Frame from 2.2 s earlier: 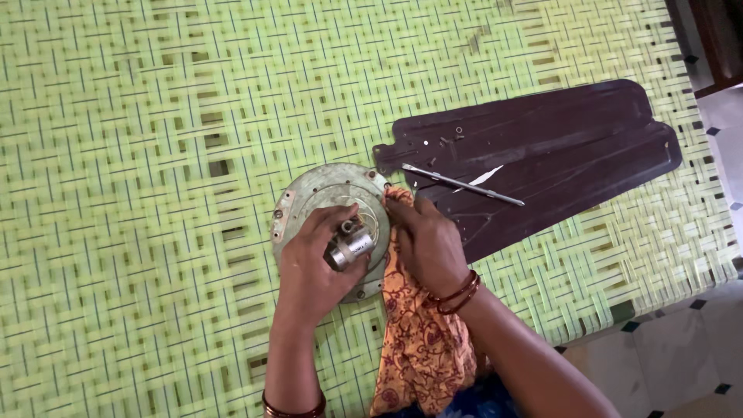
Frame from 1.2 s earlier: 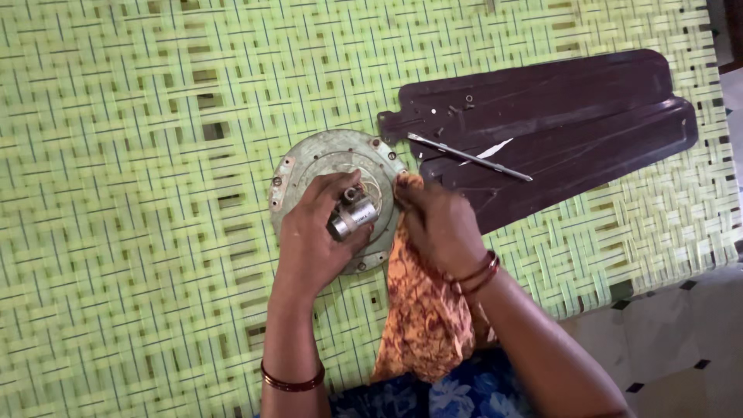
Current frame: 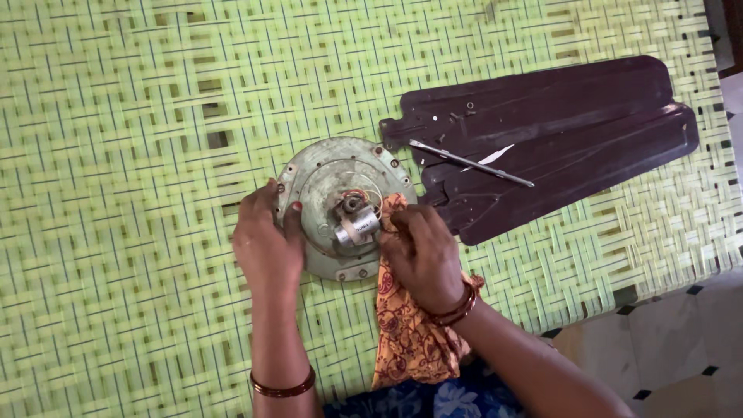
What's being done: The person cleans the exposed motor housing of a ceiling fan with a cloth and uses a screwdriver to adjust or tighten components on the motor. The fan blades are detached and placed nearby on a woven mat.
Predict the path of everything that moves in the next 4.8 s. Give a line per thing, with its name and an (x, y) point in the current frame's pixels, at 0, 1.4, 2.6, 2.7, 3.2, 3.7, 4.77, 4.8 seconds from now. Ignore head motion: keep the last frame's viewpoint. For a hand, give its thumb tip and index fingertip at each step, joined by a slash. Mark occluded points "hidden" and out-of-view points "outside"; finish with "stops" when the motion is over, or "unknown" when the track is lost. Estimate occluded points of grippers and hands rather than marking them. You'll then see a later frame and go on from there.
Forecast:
orange patterned cloth: (414, 319) (413, 341) (399, 347) (402, 341) (405, 333) (397, 350) (431, 315) (431, 317)
left hand: (293, 203)/(273, 180) (346, 257)/(290, 183) (326, 245)/(281, 202) (327, 244)/(280, 199) (322, 228)/(301, 194) (320, 233)/(304, 212) (306, 219)/(303, 196) (304, 218)/(304, 196)
right hand: (391, 234)/(397, 220) (386, 263)/(386, 250) (350, 274)/(344, 254) (360, 259)/(359, 241) (375, 247)/(374, 230) (347, 284)/(334, 270) (416, 221)/(413, 200) (417, 224)/(412, 204)

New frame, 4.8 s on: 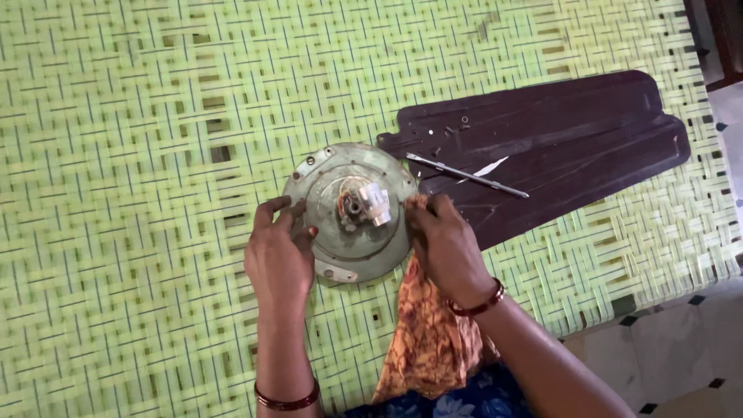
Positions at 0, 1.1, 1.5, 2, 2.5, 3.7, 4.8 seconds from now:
round grey-green fan motor housing: (351, 212) (351, 222) (356, 224) (355, 222) (359, 224) (355, 227) (350, 227)
orange patterned cloth: (430, 324) (433, 321) (428, 313) (431, 313) (422, 351) (405, 362) (410, 360)
left hand: (303, 229)/(302, 208) (301, 215)/(295, 196) (306, 214)/(294, 198) (306, 214)/(296, 203) (307, 217)/(298, 201) (307, 211)/(297, 201) (353, 232)/(355, 212)
right hand: (413, 233)/(408, 213) (419, 221)/(407, 202) (368, 153)/(354, 146) (404, 194)/(385, 177) (405, 279)/(403, 261) (384, 306)/(386, 295) (465, 177)/(464, 169)

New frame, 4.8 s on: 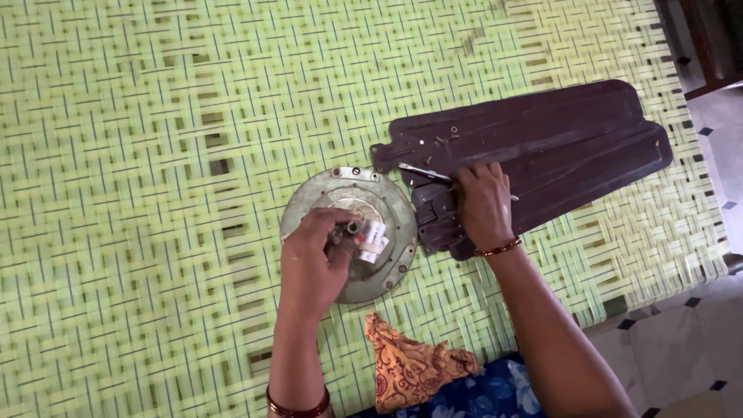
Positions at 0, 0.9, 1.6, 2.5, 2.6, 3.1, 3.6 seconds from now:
round grey-green fan motor housing: (348, 235) (348, 234) (300, 218) stops
thin metal screwdriver: (455, 181) (454, 210) (434, 175) (366, 108) stops
left hand: (351, 240)/(352, 220) (353, 233)/(359, 217) (289, 231)/(299, 206) (292, 230)/(304, 201) (294, 229)/(302, 199) (301, 219)/(302, 197) (305, 220)/(303, 198)
right hand: (459, 185)/(458, 177) (443, 209)/(451, 201) (432, 161)/(437, 162) (366, 83)/(379, 104) (383, 71)/(393, 94) (466, 130)/(466, 121) (458, 139)/(454, 131)

